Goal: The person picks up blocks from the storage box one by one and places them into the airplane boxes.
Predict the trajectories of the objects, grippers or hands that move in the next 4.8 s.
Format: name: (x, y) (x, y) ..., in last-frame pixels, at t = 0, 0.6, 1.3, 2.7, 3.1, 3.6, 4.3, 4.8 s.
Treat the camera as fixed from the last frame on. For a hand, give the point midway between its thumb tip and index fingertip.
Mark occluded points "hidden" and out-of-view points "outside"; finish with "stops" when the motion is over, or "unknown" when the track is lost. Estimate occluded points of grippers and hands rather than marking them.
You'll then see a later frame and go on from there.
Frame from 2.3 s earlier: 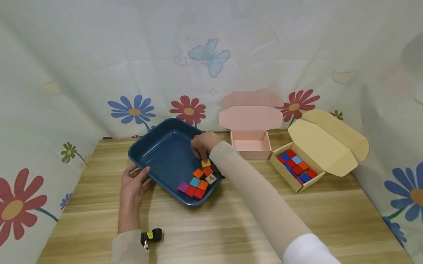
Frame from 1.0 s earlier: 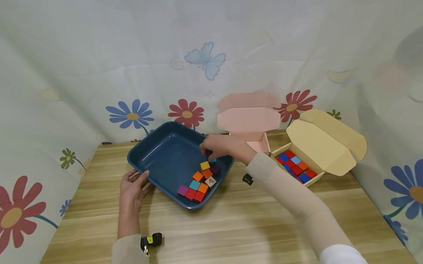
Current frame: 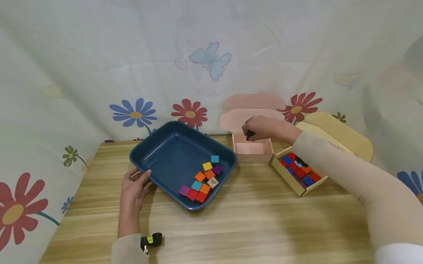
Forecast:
dark purple block: (250, 134) (263, 141) hidden hidden (266, 153) stops
right hand: (243, 139) (256, 141) (258, 155) (220, 152) (203, 164) (182, 179) (173, 187) (178, 194)

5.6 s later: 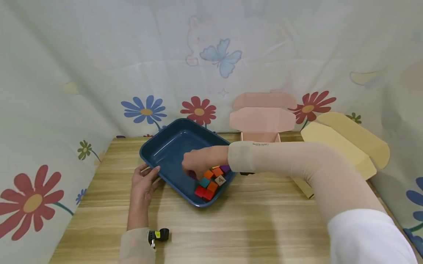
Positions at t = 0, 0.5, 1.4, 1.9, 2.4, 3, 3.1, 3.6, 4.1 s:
magenta block: (192, 175) (217, 144) (264, 137) (271, 146) hidden hidden hidden hidden hidden
right hand: (191, 177) (213, 148) (257, 136) (265, 142) (266, 149) (242, 141) (239, 142) (218, 147) (190, 164)

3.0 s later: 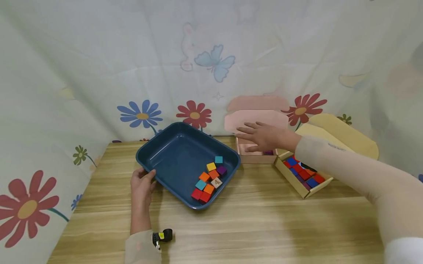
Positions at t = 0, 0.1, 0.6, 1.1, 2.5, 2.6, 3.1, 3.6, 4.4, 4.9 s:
red block: (196, 194) (196, 194) (196, 194) (196, 194) (196, 195) (196, 195) (197, 184) (206, 160) (238, 137) (258, 133)
right hand: (237, 143) (234, 144) (214, 149) (186, 167) (195, 195) (194, 196) (194, 187) (201, 164) (232, 141) (253, 137)

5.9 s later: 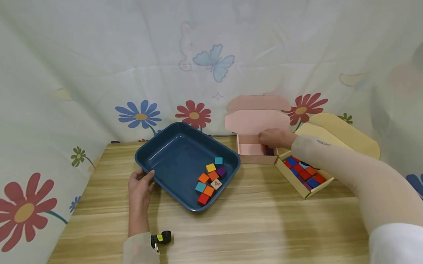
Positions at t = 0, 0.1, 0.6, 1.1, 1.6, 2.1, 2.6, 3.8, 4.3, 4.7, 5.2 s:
teal block: (201, 187) (201, 187) (201, 187) (201, 187) (201, 187) (201, 187) hidden (218, 161) (230, 151) (243, 142) (253, 133)
right hand: (262, 144) (262, 143) (250, 140) (221, 145) (191, 161) (190, 186) (200, 192) (213, 163) (225, 152) (238, 144) (246, 136)

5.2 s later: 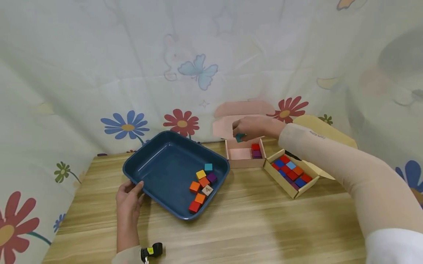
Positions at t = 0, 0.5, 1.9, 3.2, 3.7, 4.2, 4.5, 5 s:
teal block: (240, 137) (246, 140) (248, 156) stops
orange block: (195, 187) (195, 187) (195, 187) (195, 187) (195, 190) (195, 190) (191, 184) (194, 171)
right hand: (234, 140) (240, 143) (242, 157) (180, 187) (191, 191) (194, 189) (189, 185) (189, 173)

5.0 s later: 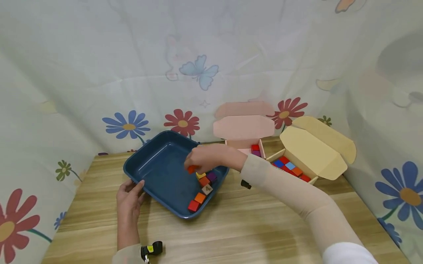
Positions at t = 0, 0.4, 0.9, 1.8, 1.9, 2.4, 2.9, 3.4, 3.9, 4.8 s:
orange block: (193, 169) (202, 160) (225, 147) (242, 147) (244, 151) (246, 153) (246, 154) (248, 155) hidden hidden
right hand: (188, 171) (197, 162) (219, 151) (237, 150) (239, 153) (242, 157) (241, 157) (223, 148) (204, 164) (197, 182)

